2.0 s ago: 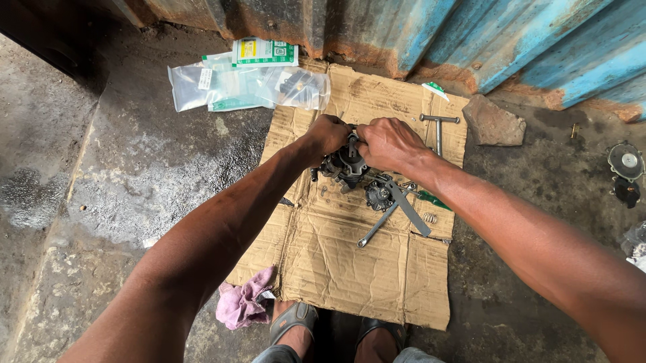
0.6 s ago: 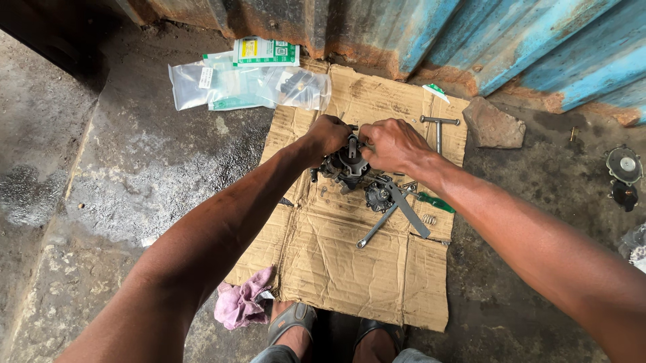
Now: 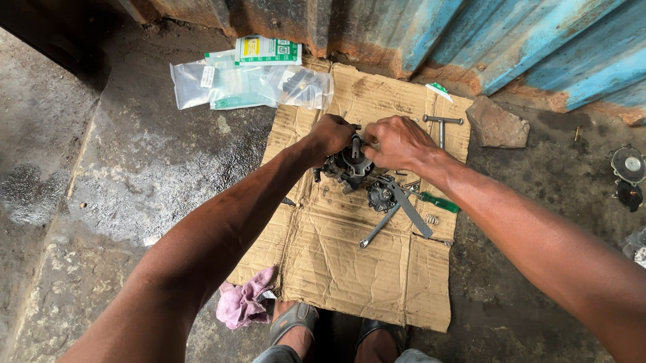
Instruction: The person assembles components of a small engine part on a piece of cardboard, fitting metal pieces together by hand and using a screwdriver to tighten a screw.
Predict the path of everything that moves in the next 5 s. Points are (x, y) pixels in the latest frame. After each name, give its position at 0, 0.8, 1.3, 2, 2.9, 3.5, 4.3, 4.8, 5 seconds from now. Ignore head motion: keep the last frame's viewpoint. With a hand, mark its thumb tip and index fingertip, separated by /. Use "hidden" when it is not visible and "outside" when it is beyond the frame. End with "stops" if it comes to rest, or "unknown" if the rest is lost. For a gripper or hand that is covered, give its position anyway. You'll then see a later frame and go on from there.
left hand: (353, 130)/(352, 134) (351, 144)/(356, 135) stops

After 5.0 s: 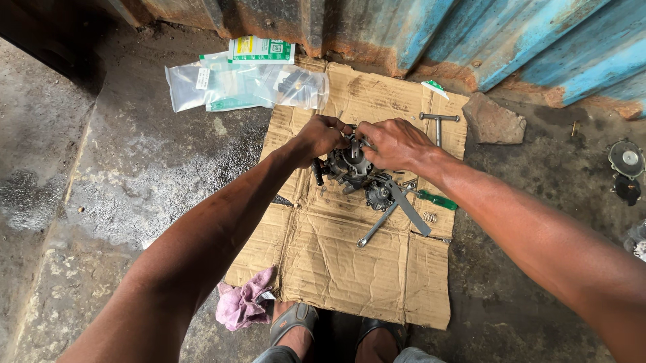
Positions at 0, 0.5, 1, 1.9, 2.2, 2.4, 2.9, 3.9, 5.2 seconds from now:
small metal screw: hidden hidden (371, 131) (359, 129) (357, 131) stops
right hand: (369, 152)/(363, 139) (384, 131)/(376, 126) (373, 126)/(361, 106) (376, 128)/(363, 100) (366, 123)/(361, 102) (361, 128)/(360, 113) (353, 131)/(356, 117) (354, 127)/(354, 120) (358, 136)/(358, 127)

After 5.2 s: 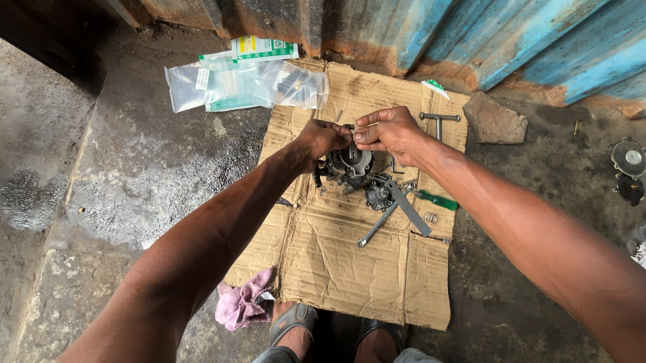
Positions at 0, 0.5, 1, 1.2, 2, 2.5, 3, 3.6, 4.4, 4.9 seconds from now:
right hand: (360, 136)/(359, 127) (360, 132)/(358, 128) (359, 137)/(357, 129) (357, 142)/(353, 129) (357, 153)/(349, 136) (357, 159)/(341, 128) (357, 160)/(336, 124) (363, 144)/(351, 133) (360, 147)/(355, 141) (357, 150)/(354, 149)

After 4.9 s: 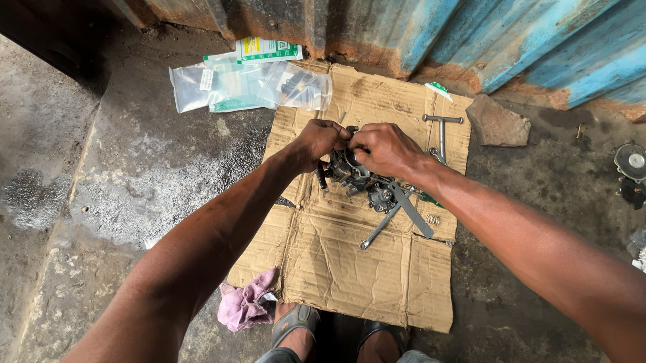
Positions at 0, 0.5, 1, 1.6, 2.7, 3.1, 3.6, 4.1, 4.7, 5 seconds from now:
green-handled screwdriver: (427, 198) (427, 198) (427, 198) (427, 198) (427, 198) (427, 198) (432, 193) (432, 98) (398, 79) (399, 79)
left hand: (345, 136)/(348, 140) (346, 134)/(349, 138) (343, 134)/(346, 141) (340, 136)/(344, 141) (344, 146)/(346, 139) (346, 150)/(346, 139) stops
right hand: (359, 151)/(355, 149) (359, 149)/(353, 147) (358, 150)/(354, 147) (355, 147)/(349, 141) (356, 151)/(353, 148) (404, 158)/(406, 150) (443, 196)/(442, 190) (435, 87)/(432, 69) (404, 63)/(406, 49) (405, 60)/(406, 46)

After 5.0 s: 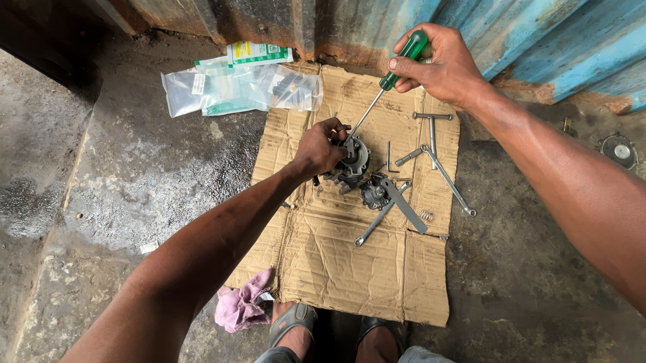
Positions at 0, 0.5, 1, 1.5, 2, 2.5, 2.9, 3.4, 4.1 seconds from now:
green-handled screwdriver: (389, 81) (386, 85) (382, 93) (373, 87) (370, 88) (374, 88) (372, 93) stops
right hand: (394, 62)/(394, 48) (387, 67)/(397, 57) (369, 79)/(395, 45) (376, 61)/(394, 41) (373, 67)/(395, 35) (381, 67)/(401, 40) (372, 73)/(395, 46) (376, 70)/(398, 45) (362, 74)/(390, 48)

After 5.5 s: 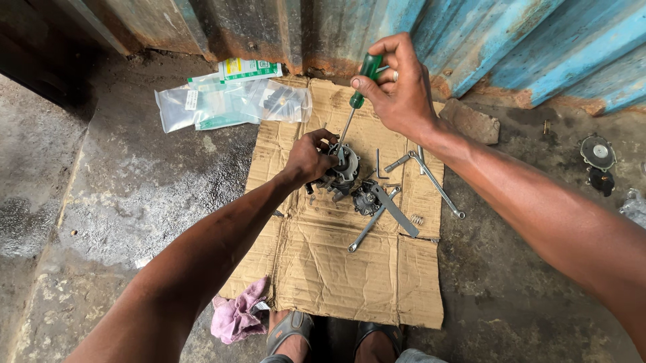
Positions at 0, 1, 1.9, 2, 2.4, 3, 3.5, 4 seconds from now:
right hand: (358, 76)/(374, 52) (359, 85)/(378, 51) (355, 76)/(376, 58) (358, 77)/(378, 57) (360, 70)/(375, 60) (364, 66)/(374, 64) (347, 83)/(368, 64) (349, 77)/(366, 64)

